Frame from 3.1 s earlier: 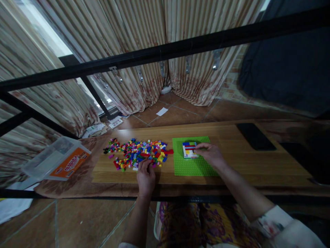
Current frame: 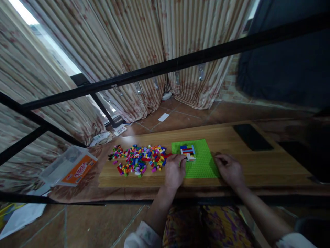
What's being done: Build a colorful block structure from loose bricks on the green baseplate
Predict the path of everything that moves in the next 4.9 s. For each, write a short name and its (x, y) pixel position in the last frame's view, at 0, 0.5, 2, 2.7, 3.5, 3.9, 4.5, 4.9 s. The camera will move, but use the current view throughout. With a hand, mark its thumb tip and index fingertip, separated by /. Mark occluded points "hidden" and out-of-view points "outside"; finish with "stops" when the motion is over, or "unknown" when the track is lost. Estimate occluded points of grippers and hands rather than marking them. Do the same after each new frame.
small white brick: (186, 159) (194, 158) hidden hidden hidden hidden hidden hidden
long red brick: (169, 156) (169, 156) (169, 156) (169, 156) (169, 156) (168, 157) (164, 171) (163, 171)
left hand: (185, 160)/(188, 158) (192, 156)/(195, 155) (193, 164)/(194, 154) (162, 180)/(161, 168) (159, 177)/(157, 168) (160, 178)/(162, 172) (161, 177)/(159, 168) (162, 178)/(164, 174)
right hand: (217, 159)/(215, 159) (217, 158)/(215, 158) (217, 158)/(215, 159) (217, 159)/(216, 160) (182, 177)/(181, 175) (168, 160)/(166, 157) (163, 169)/(162, 171) (161, 173)/(160, 176)

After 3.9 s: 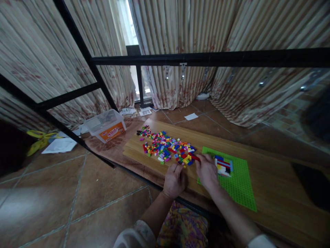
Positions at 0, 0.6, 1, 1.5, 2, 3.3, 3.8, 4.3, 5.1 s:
long red brick: (195, 158) (189, 168) (187, 168) (202, 167) (236, 184) (220, 169) stops
small red brick: hidden hidden hidden (183, 170) (183, 163) hidden hidden hidden hidden
left hand: (182, 173)/(186, 168) (185, 173)/(186, 163) (187, 174)/(188, 171) (185, 172)/(183, 171) (184, 164)/(180, 156) (212, 166)/(214, 164) (216, 164)/(217, 163) (217, 164)/(216, 161) (219, 167)/(224, 167)
right hand: (197, 160)/(194, 156) (192, 167)/(187, 167) (188, 170)/(186, 171) (199, 169)/(197, 170) (241, 185)/(241, 182) (231, 172)/(227, 170) stops

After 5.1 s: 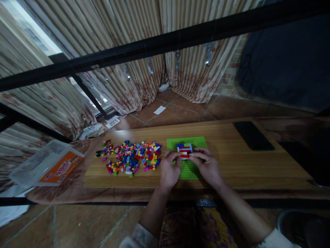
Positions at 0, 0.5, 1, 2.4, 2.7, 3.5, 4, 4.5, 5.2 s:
left hand: (180, 158)/(184, 156) (181, 158)/(184, 157) (182, 159)/(184, 157) (174, 163)/(174, 158) (157, 173)/(159, 168) (146, 172)/(151, 169) (146, 172)/(150, 170) (145, 172)/(147, 170) (144, 171)/(146, 171)
right hand: (191, 157)/(189, 156) (191, 157)/(189, 156) (191, 157)/(189, 156) (202, 157)/(199, 155) (207, 163)/(204, 157) (183, 167)/(182, 149) (183, 164)/(179, 148) (155, 167)/(154, 162) (150, 165)/(149, 160)

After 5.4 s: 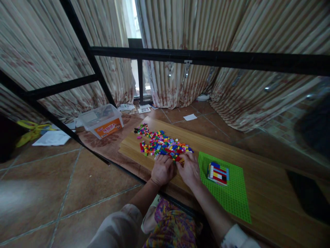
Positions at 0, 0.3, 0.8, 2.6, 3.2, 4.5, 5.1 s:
square red brick: (178, 159) (178, 159) (225, 161) hidden (215, 164) stops
right hand: (178, 161)/(178, 157) (178, 161)/(177, 157) (225, 166)/(224, 160) unknown

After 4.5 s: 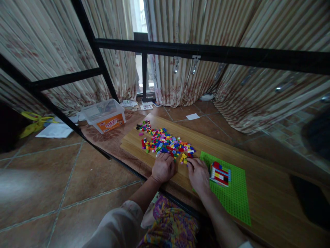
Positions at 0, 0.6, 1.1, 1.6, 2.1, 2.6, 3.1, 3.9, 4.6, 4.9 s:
lime green brick: hidden (185, 160) (191, 164) (216, 185) (226, 208) (247, 194) (226, 164) (222, 164) stops
small yellow brick: hidden hidden (189, 166) (211, 187) (217, 206) (199, 197) (192, 187) stops
left hand: (173, 162)/(174, 164) (173, 161)/(174, 163) (173, 161)/(175, 159) (207, 183)/(206, 181) (224, 207)/(218, 197) (203, 196)/(198, 189) (195, 188)/(192, 184) (192, 185)/(189, 182) stops
right hand: (189, 163)/(186, 160) (184, 161)/(184, 160) (191, 166)/(190, 161) (213, 191)/(212, 181) (217, 210)/(212, 197) (241, 196)/(237, 188) (223, 166)/(219, 161) (221, 165)/(215, 163) stops

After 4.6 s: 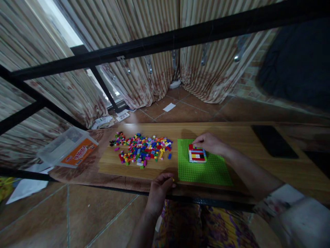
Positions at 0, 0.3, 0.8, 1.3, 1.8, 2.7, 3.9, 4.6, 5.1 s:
small lime green brick: hidden hidden hidden hidden hidden hidden (172, 182) (189, 151) (190, 151)
left hand: (174, 179)/(173, 176) (174, 179)/(172, 176) (153, 168)/(158, 163) (143, 167)/(144, 159) (128, 168)/(126, 163) (131, 167)/(133, 164) (172, 182)/(175, 185) (185, 153)/(189, 151) (188, 150)/(191, 151)
right hand: (194, 145)/(191, 147) (194, 145)/(192, 147) (181, 159)/(178, 160) (162, 176)/(156, 175) (156, 179)/(151, 178) (165, 180)/(160, 180) (175, 183)/(169, 181) (193, 151)/(191, 152) (194, 150)/(193, 151)

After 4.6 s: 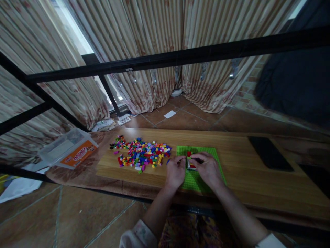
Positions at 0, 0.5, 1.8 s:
right hand: (191, 158)/(190, 159) (192, 157)/(192, 158) (197, 163)/(194, 164)

